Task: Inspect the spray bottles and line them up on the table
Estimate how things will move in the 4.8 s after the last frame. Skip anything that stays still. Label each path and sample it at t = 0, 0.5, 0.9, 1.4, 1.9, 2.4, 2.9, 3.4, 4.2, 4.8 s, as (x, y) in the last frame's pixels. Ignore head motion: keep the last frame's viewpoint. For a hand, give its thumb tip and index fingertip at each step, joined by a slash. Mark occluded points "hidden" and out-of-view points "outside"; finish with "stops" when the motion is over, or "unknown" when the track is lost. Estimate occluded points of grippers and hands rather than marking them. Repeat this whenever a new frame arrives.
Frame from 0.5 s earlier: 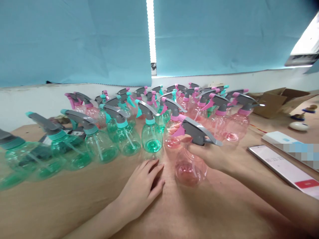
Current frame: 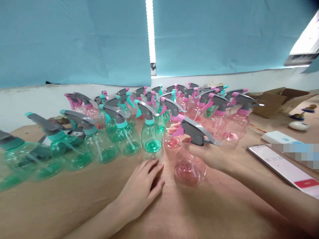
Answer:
right hand: (188, 145)/(186, 145) (186, 143)/(188, 145) (188, 145)/(193, 147) (187, 145)/(189, 149) (190, 146)/(194, 146) (190, 146)/(191, 145) (190, 145)/(192, 146) (190, 144)/(195, 146) (192, 146)/(194, 145) (193, 148)/(203, 146)

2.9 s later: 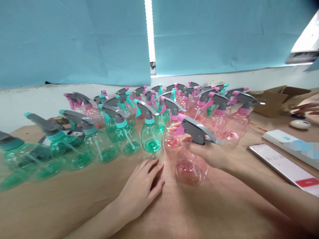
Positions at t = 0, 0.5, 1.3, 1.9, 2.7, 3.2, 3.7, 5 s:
right hand: (190, 144)/(192, 146) (190, 143)/(195, 145) (192, 146)/(194, 144) (193, 147)/(203, 146) (186, 140)/(188, 140) (187, 142)/(185, 141) unknown

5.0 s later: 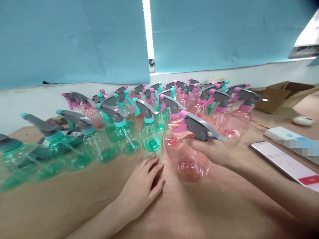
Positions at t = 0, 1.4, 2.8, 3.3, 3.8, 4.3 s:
pink spray bottle with grey head: (195, 154) (195, 154) (209, 137) (198, 124) (197, 121) (197, 118)
left hand: (163, 179)/(165, 166) (163, 178)/(165, 165) (176, 175)/(179, 166) (187, 171)/(191, 162) (187, 171)/(191, 161) (189, 170)/(190, 160)
right hand: (188, 141)/(176, 129) (185, 139)/(175, 126) (204, 139)/(211, 123) (193, 123)/(199, 115) (195, 122)/(202, 114) (219, 119)/(227, 113)

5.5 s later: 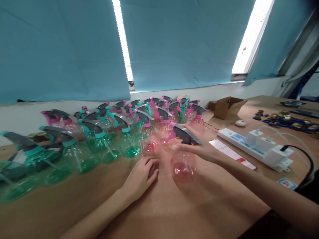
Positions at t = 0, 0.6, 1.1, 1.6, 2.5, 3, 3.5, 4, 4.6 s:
pink spray bottle with grey head: (184, 157) (164, 160) (156, 157) stops
left hand: (156, 169)/(160, 163) (143, 174)/(148, 168) (141, 177)/(146, 170) stops
right hand: (175, 147)/(172, 130) (154, 145)/(154, 142) (150, 148)/(144, 145) (155, 149)/(148, 146) (152, 146)/(147, 147) (156, 147)/(158, 145) (153, 147)/(153, 147) (152, 146)/(148, 146) (155, 149)/(159, 146)

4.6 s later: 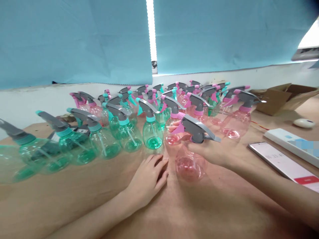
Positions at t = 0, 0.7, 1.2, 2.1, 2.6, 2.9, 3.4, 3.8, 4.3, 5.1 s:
right hand: (191, 146)/(199, 143) (191, 144)/(198, 144) (190, 142)/(197, 139) (191, 143)/(178, 135) (189, 142)/(189, 141) (193, 143)/(204, 141) (189, 141)/(198, 141) (188, 141)/(192, 140) (187, 141)/(195, 142) (189, 141)/(198, 141)

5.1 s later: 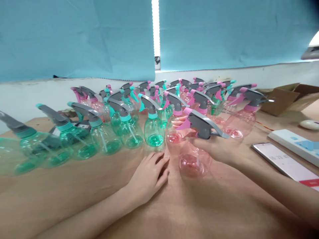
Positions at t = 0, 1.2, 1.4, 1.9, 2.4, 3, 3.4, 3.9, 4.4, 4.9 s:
pink spray bottle with grey head: (197, 151) (198, 150) (198, 150) (198, 150) (198, 150) (198, 150) (200, 150) (198, 149) (198, 151) (215, 151)
right hand: (193, 139)/(202, 139) (197, 140)/(209, 137) (195, 139)/(202, 140) (194, 140)/(200, 141) (194, 139)/(197, 140) (193, 138)/(203, 141) (194, 139)/(194, 141) (193, 138)/(199, 139) (185, 138)/(192, 140) (210, 148)/(224, 147)

